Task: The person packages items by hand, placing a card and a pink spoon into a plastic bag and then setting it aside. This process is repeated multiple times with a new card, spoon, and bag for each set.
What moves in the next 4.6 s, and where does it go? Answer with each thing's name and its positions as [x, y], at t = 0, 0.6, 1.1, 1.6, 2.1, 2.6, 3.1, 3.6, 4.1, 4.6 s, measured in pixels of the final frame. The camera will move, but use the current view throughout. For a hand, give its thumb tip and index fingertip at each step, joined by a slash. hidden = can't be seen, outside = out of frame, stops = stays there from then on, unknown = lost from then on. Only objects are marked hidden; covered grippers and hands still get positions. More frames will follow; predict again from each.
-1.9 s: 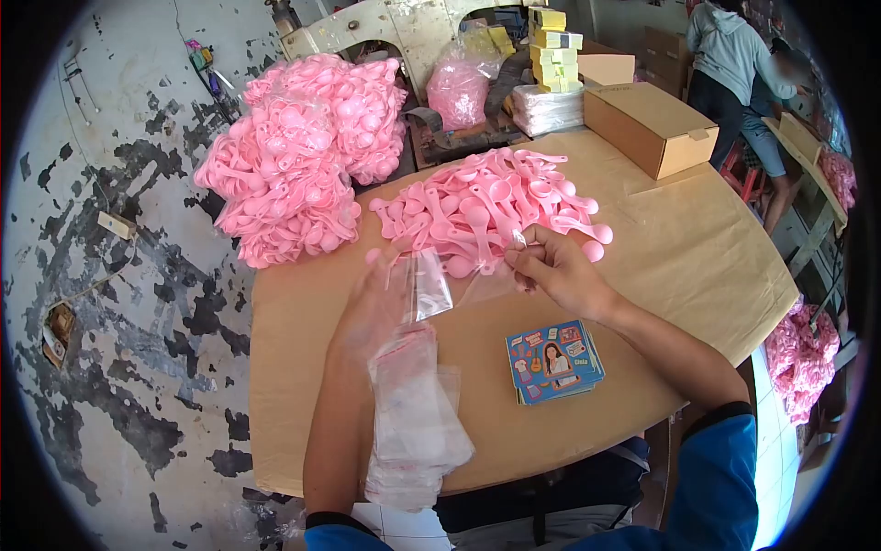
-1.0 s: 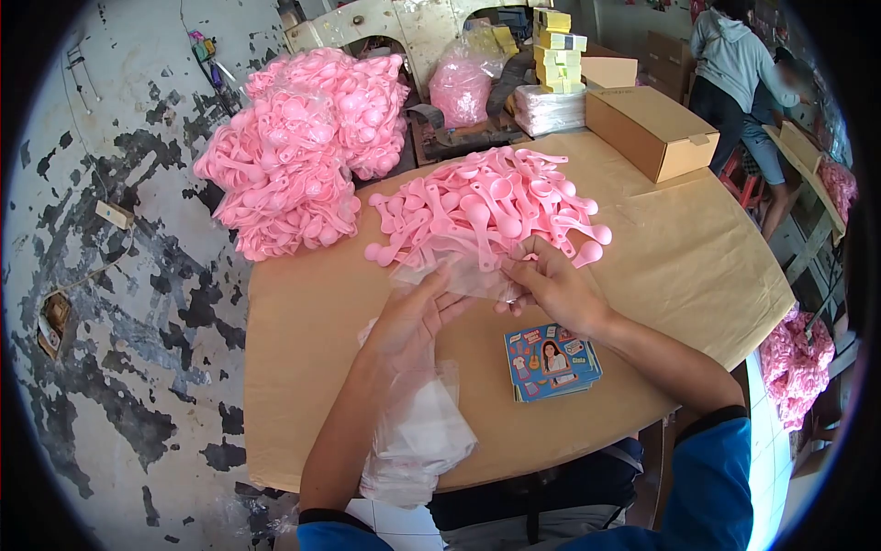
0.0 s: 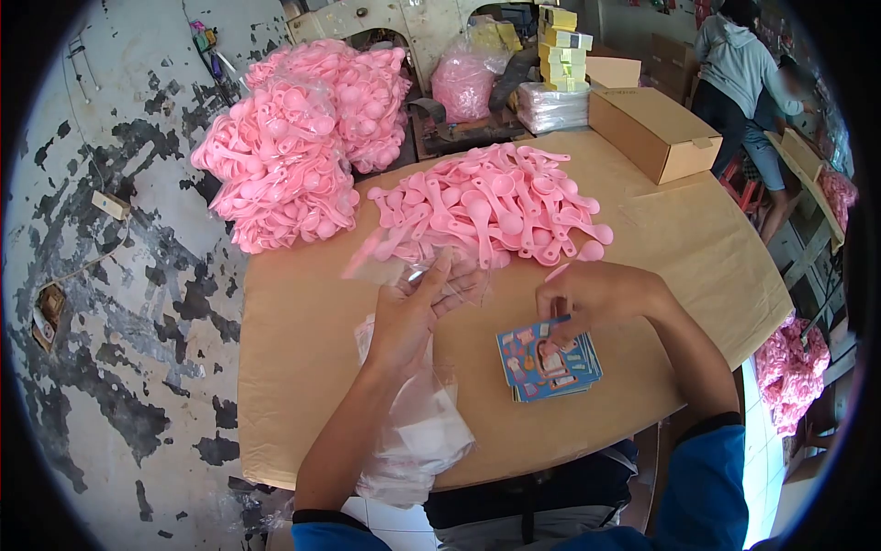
clear plastic bag: [413, 269] [393, 259] [402, 271] [407, 268] [408, 270] [408, 272] [433, 268] [377, 274] [358, 270] [379, 271]
blue picture card with yellow back: [542, 354] [489, 270] [502, 254] [498, 255] [520, 228] [490, 275] [498, 257] [482, 270] [496, 247] [476, 286]
left hand: [442, 257]/[459, 260] [425, 249]/[442, 245] [411, 247]/[428, 239] [425, 250]/[435, 238] [414, 247]/[427, 234] [438, 256]/[457, 248] [483, 288]/[490, 261] [430, 255]/[443, 242] [405, 246]/[420, 238] [451, 263]/[466, 256]
right hand: [553, 352]/[555, 322] [507, 288]/[495, 279] [516, 270]/[506, 266] [513, 268]/[510, 262] [533, 247]/[527, 241] [510, 290]/[499, 271] [536, 267]/[507, 250] [525, 289]/[482, 264] [513, 263]/[502, 253] [498, 298]/[484, 284]

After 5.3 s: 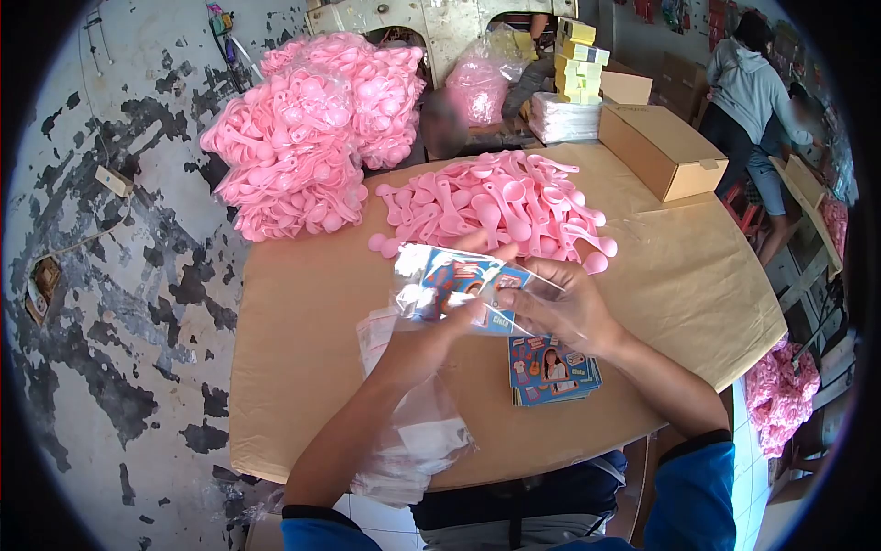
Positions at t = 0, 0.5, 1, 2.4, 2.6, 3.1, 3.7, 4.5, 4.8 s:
clear plastic bag: [475, 289] [447, 288] [436, 268] [419, 271] [408, 268] [436, 278] [512, 272] [474, 293] [472, 303]
blue picture card with yellow back: [475, 289] [423, 288] [394, 269] [387, 271] [372, 268] [391, 278] [511, 287] [475, 329] [472, 329]
pink plastic spoon: hidden hidden [582, 273] [502, 270] [502, 253] [469, 273] [510, 269] [469, 307] [466, 309]
left hand: [482, 284]/[487, 234] [498, 323]/[477, 259] [456, 275]/[435, 236] [454, 273]/[432, 224] [432, 265]/[419, 221] [463, 283]/[450, 225] [487, 293]/[460, 236] [450, 262]/[468, 254] [447, 269]/[464, 261]
right hand: [505, 300]/[509, 306] [526, 267]/[505, 273] [587, 281]/[574, 264] [544, 246]/[534, 249] [539, 244]/[536, 243] [507, 275]/[505, 267] [503, 212]/[512, 207] [484, 245]/[476, 229] [474, 267]/[466, 250]

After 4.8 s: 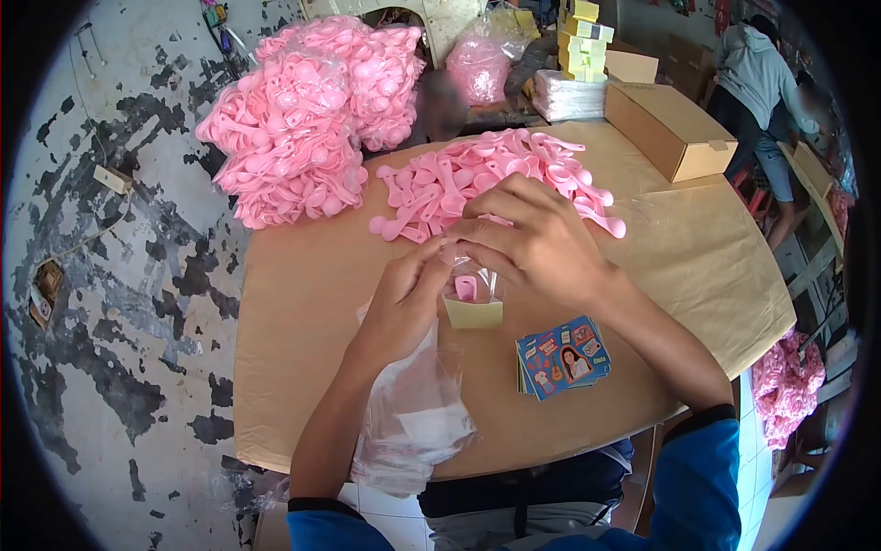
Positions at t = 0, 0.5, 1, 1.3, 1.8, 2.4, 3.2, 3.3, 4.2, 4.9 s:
clear plastic bag: [474, 287] [472, 296] [463, 283] [468, 292] [487, 296] [494, 296] [481, 316] [481, 319] [476, 290] hidden
blue picture card with yellow back: [474, 314] [471, 325] [466, 308] [472, 312] [488, 311] [493, 305] [480, 330] [479, 333] [476, 302] hidden
pink plastic spoon: [467, 293] [461, 299] [453, 280] [456, 282] [478, 277] [483, 270] [473, 284] [472, 286] [460, 259] hidden
left hand: [447, 251]/[464, 243] [453, 270]/[467, 249] [443, 241]/[452, 230] [456, 259]/[465, 258] [464, 250]/[473, 240] [469, 255]/[481, 243] [442, 277]/[455, 286] [438, 279]/[450, 290] [468, 295]/[441, 266] [399, 331]/[404, 302]
right hand: [475, 248]/[465, 231] [488, 241]/[485, 227] [679, 151]/[662, 155] [672, 152]/[666, 138] [495, 269]/[485, 253] [503, 254]/[489, 239] [529, 279]/[512, 281] [529, 281]/[512, 283] [511, 256]/[500, 235] [736, 434]/[730, 430]

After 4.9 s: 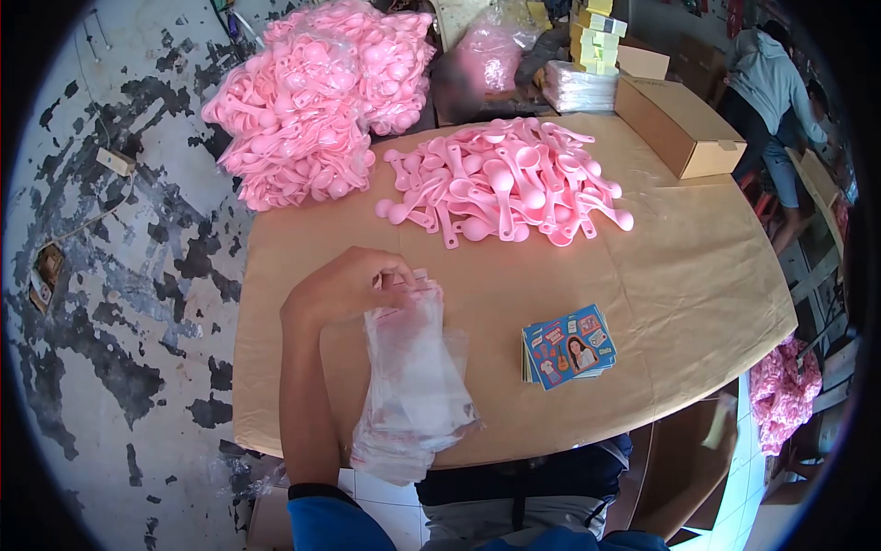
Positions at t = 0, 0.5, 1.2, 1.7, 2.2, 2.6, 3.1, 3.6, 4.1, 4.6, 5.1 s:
clear plastic bag: [406, 351] [409, 354] [414, 335] [503, 264] [453, 297] [448, 214] [443, 222] [442, 217] [449, 229] [424, 222] [430, 225]
blue picture card with yellow back: [570, 344] [570, 344] [570, 344] [570, 344] [570, 344] [570, 344] [570, 344] [570, 344] [562, 340] [545, 213] [523, 195]
left hand: [405, 315]/[410, 286] [398, 330]/[395, 312] [411, 286]/[414, 266] [464, 307]/[470, 313] [456, 300]/[473, 287] [412, 255]/[429, 163] [403, 193]/[447, 199] [455, 214]/[480, 216] [457, 220]/[459, 210] [428, 206]/[435, 197] [437, 211]/[440, 199]
right hand: [733, 436]/[727, 431] [696, 275]/[694, 268] [427, 299]/[423, 276] [523, 196]/[524, 195] [513, 312]/[488, 259] [510, 230]/[497, 234] [507, 238]/[494, 242] [503, 296]/[492, 284] [572, 324]/[577, 304] [565, 215]/[562, 220] [546, 212]/[539, 206]

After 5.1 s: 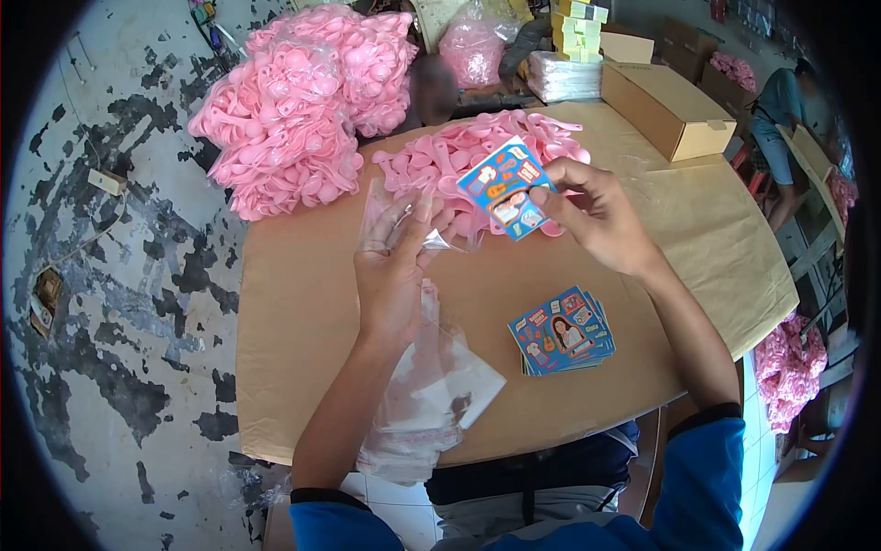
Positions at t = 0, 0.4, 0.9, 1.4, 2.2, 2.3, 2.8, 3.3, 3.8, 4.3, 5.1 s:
clear plastic bag: [417, 223] [441, 214] [509, 261] [417, 212] [363, 227] [367, 222] [430, 235] [452, 250] [419, 234] [414, 225] [405, 221]
blue picture card with yellow back: [508, 187] [486, 226] [498, 211] [477, 264] [482, 233] [478, 247] [457, 242] [440, 248] [378, 233] [378, 228] [369, 229]
pink plastic spoon: hidden hidden hidden hidden hidden hidden hidden hidden [561, 200] [579, 146] [526, 190]
left hand: [423, 209]/[427, 197] [419, 200]/[477, 218] [529, 313]/[477, 197] [451, 219]/[465, 213] [430, 207]/[431, 197] [440, 213]/[441, 205] [489, 247]/[473, 207] [495, 261]/[477, 187] [444, 228]/[421, 194] [417, 214]/[410, 177] [387, 201]/[393, 174]
right hand: [534, 202]/[526, 197] [530, 238]/[510, 213] [538, 254]/[524, 235] [519, 259]/[497, 247] [510, 238]/[504, 231] [506, 248]/[497, 239] [490, 251]/[477, 242] [489, 249]/[504, 262] [557, 164]/[546, 179] [598, 148]/[597, 143] [565, 178]/[560, 178]

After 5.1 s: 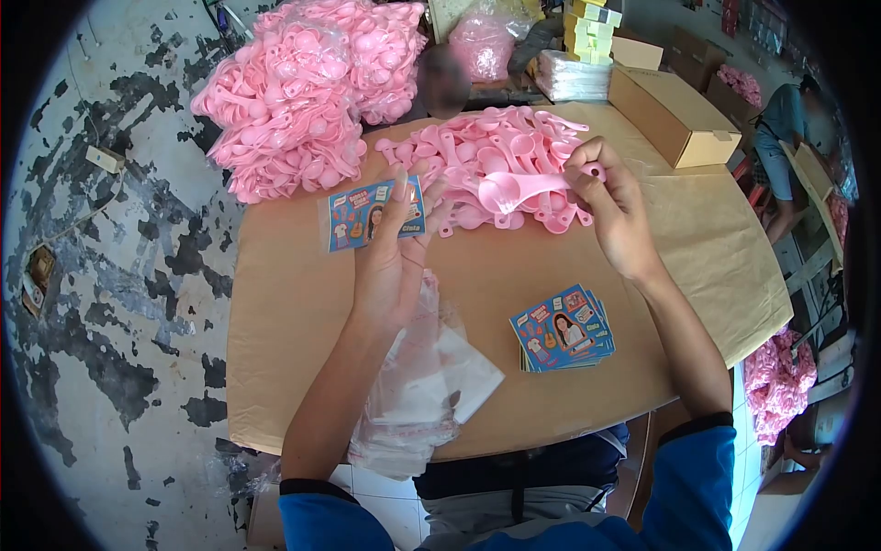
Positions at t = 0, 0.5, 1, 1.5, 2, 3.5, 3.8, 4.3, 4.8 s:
clear plastic bag: [413, 208] [427, 214] [474, 199] [536, 203] [488, 256] [467, 260] [481, 267] [493, 258] [508, 261]
blue picture card with yellow back: [376, 214] [388, 214] [448, 197] [538, 223] [490, 288] [469, 276] [480, 285] [493, 273] [509, 271]
pink plastic spoon: [537, 185] [517, 196] [506, 191] [535, 203] [471, 260] [452, 239] [464, 246] [478, 229] [485, 223]
left hand: [397, 186]/[402, 160] [412, 189]/[416, 160] [416, 195]/[452, 174] [506, 250]/[480, 187] [496, 266]/[505, 240] [442, 207]/[453, 205] [451, 218]/[465, 223] [461, 213]/[473, 202] [471, 217]/[484, 203]
right hand: [576, 175]/[571, 174] [559, 185]/[554, 186] [553, 193]/[555, 180] [523, 152]/[534, 150] [487, 197]/[481, 184] [665, 157]/[653, 159] [661, 129]/[655, 114] [508, 229]/[492, 212] [517, 213]/[499, 198]

